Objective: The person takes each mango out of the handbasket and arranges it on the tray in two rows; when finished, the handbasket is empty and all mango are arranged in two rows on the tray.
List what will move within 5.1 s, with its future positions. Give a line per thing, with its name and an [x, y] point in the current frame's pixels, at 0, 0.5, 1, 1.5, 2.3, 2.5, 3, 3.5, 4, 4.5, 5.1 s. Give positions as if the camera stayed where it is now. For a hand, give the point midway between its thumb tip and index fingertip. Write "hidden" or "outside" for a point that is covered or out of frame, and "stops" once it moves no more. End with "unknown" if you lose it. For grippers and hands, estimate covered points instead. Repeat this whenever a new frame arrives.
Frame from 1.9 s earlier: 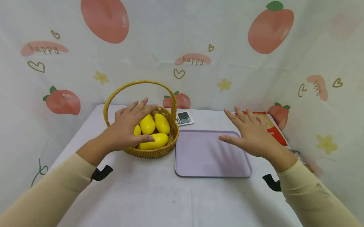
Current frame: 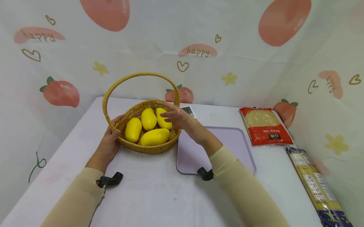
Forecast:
yellow mango: [155, 137] [155, 137] [149, 140] [148, 139] [159, 127] [168, 126] [193, 123] [201, 126] [200, 134] stops
right hand: [169, 106] [150, 114] [142, 136] [143, 139] [155, 127] [165, 126] [190, 120] [199, 122] [198, 129] [199, 128] [200, 127]

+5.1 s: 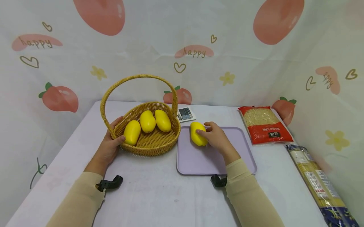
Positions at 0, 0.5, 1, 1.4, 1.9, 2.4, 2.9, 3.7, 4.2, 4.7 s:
right hand: [199, 128] [200, 128] [209, 114] [214, 103] [202, 106] [175, 109] [161, 106] [148, 117] [151, 123] [155, 123]

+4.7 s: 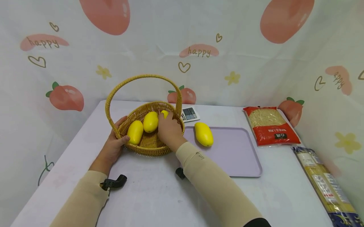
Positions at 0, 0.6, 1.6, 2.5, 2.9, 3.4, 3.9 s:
yellow mango: [166, 118] [161, 115] [168, 120] [203, 130] [222, 124] [228, 130] [227, 135]
right hand: [159, 123] [160, 114] [168, 119] [204, 130] [223, 122] [230, 128] [230, 132]

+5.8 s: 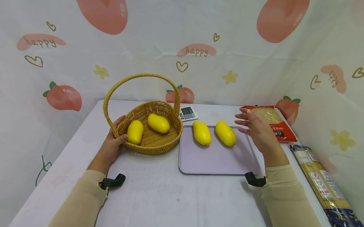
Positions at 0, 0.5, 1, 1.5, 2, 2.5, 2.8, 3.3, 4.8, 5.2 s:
yellow mango: [158, 123] [158, 123] [158, 123] [158, 123] [158, 123] [157, 122] [156, 123] [151, 129] [160, 125] [173, 139]
right hand: [241, 109] [241, 106] [220, 110] [193, 108] [171, 106] [150, 116] [147, 123] [149, 128] [159, 126] [172, 140]

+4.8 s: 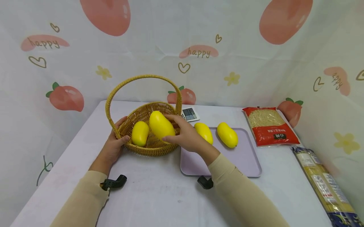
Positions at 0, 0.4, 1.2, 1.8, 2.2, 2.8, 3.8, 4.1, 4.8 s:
yellow mango: [162, 126] [175, 140] [203, 157] [204, 159] [204, 159] [205, 158] [202, 159] [202, 159] [205, 156]
right hand: [161, 127] [174, 141] [202, 157] [204, 158] [204, 158] [204, 157] [205, 158] [206, 153] [197, 129]

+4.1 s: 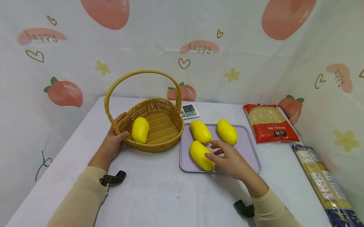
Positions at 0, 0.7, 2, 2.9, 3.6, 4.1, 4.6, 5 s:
right hand: [206, 150] [197, 126] [155, 108] [132, 122] [131, 131] [133, 126] [136, 122] [141, 129]

